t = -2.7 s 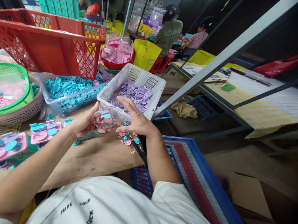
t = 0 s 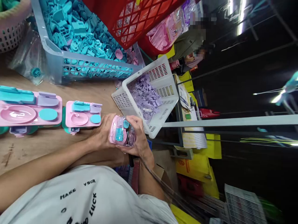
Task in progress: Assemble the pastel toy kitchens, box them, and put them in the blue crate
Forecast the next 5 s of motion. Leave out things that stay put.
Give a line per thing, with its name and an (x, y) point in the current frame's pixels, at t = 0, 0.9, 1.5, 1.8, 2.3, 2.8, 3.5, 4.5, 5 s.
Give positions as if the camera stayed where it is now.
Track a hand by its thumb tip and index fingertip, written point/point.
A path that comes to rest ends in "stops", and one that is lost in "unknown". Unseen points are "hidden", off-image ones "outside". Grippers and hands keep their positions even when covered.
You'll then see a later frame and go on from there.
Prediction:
pink and teal toy kitchen: (118, 131) (118, 132) (118, 131) (118, 130) (113, 122) (109, 118) (106, 106) stops
pink and teal toy kitchen: (83, 116) (83, 116) (83, 116) (83, 116) (83, 116) (83, 116) (86, 116) (87, 124) (95, 139)
clear plastic cover: (126, 133) (125, 133) (125, 132) (124, 132) (120, 124) (115, 116) (117, 104) stops
left hand: (122, 146)/(119, 116) (121, 142)/(118, 117) (120, 143)/(118, 118) (120, 144)/(118, 117) (113, 138)/(110, 111) unknown
right hand: (114, 147)/(125, 117) (118, 144)/(115, 119) (118, 145)/(113, 117) (118, 144)/(114, 116) (111, 138)/(117, 108) (110, 130)/(107, 103) (118, 115)/(125, 91) (110, 146)/(117, 125) (112, 155)/(111, 129)

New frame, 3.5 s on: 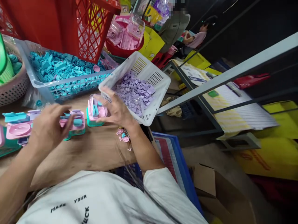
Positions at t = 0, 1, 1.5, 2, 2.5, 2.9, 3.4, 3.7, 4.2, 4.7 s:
pink and teal toy kitchen: (74, 123) (80, 130) (87, 140) (96, 140) (101, 143) (102, 143) (102, 142) (102, 143) (102, 143) (96, 137)
clear plastic cover: hidden (110, 136) (108, 138) (117, 138) (101, 142) (102, 142) (101, 142) (102, 142) (102, 142) (100, 136)
left hand: (75, 118)/(73, 114) (78, 120)/(69, 113) (90, 143)/(85, 126) (98, 160)/(88, 122) (105, 156)/(95, 125) (104, 155)/(92, 124) (106, 157)/(94, 126) (104, 157)/(95, 125) (105, 155)/(98, 132) (99, 150)/(89, 126)
right hand: (99, 115)/(97, 95) (105, 145)/(107, 125) (111, 154)/(102, 130) (108, 157)/(109, 117) (98, 155)/(84, 129) (98, 154)/(83, 135) (96, 160)/(84, 136) (98, 158)/(84, 137) (98, 158)/(82, 136) (95, 150)/(89, 128)

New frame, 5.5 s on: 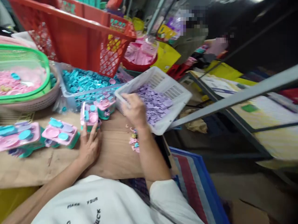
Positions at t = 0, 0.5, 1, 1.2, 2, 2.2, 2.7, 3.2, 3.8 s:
pink and teal toy kitchen: (61, 134) (64, 136) (78, 147) (78, 148) (95, 148) (95, 149) (104, 148) (114, 145) (113, 146)
clear plastic cover: hidden (137, 103) (138, 105) (148, 112) (118, 140) (119, 145) (123, 151) (118, 148) (111, 144)
left hand: (99, 143)/(103, 130) (62, 124)/(58, 113) (76, 150)/(71, 127) (74, 159)/(71, 133) (98, 167)/(86, 136) (93, 164)/(87, 137) (101, 168)/(100, 128) (117, 161)/(107, 132) (119, 158)/(108, 132)
right hand: (124, 104)/(119, 97) (138, 118)/(133, 116) (140, 99)/(140, 102) (150, 108)/(144, 108) (117, 146)/(121, 129) (122, 156)/(115, 133) (123, 170)/(115, 139) unknown

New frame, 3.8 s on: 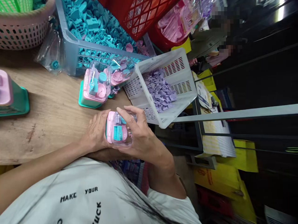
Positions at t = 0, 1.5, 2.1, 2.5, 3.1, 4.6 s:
left hand: (120, 142)/(112, 112) (117, 143)/(113, 108) (115, 144)/(114, 109) (114, 142)/(112, 109) (114, 143)/(113, 110) (112, 142)/(112, 112)
right hand: (112, 141)/(114, 108) (112, 145)/(119, 109) (112, 143)/(117, 111) (112, 145)/(114, 111) (114, 145)/(108, 111) (114, 144)/(104, 111)

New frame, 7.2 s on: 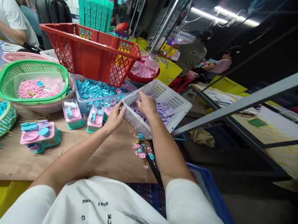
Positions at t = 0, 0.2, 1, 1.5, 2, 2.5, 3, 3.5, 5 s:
pink and teal toy kitchen: (39, 136) (39, 136) (39, 140) (60, 151) (75, 148) (85, 148) (100, 150) (101, 150) (99, 153)
clear plastic cover: (134, 101) (122, 109) (90, 146) (101, 151) (106, 153) (110, 155) (105, 147) (104, 148) (105, 151)
left hand: (127, 106)/(127, 100) (122, 112)/(119, 104) (24, 136)/(29, 128) (64, 157)/(64, 139) (80, 160)/(79, 133) (90, 163)/(89, 130) (110, 165)/(103, 136) (110, 164)/(104, 137) (101, 161)/(102, 138)
right hand: (138, 101)/(137, 92) (121, 113)/(121, 98) (89, 157)/(86, 142) (102, 164)/(97, 140) (113, 163)/(110, 138) (114, 172)/(105, 145) (107, 161)/(96, 134) (105, 162)/(94, 135) (107, 163)/(94, 140)

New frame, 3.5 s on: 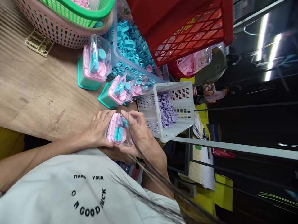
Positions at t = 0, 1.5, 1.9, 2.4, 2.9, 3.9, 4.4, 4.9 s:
pink and teal toy kitchen: (117, 129) (113, 131) (115, 132) (116, 133) (117, 132) (134, 135) (140, 149) (145, 161)
clear plastic cover: (124, 130) (123, 133) (124, 134) (124, 135) (124, 134) (130, 121) (136, 136) (140, 149)
left hand: (116, 143)/(119, 114) (111, 140)/(119, 115) (117, 150)/(120, 115) (117, 150)/(121, 120) (117, 152)/(121, 119) unknown
right hand: (116, 143)/(119, 110) (118, 145)/(113, 116) (118, 147)/(114, 115) (119, 147)/(115, 118) (119, 147)/(113, 116) (114, 131)/(142, 109) unknown

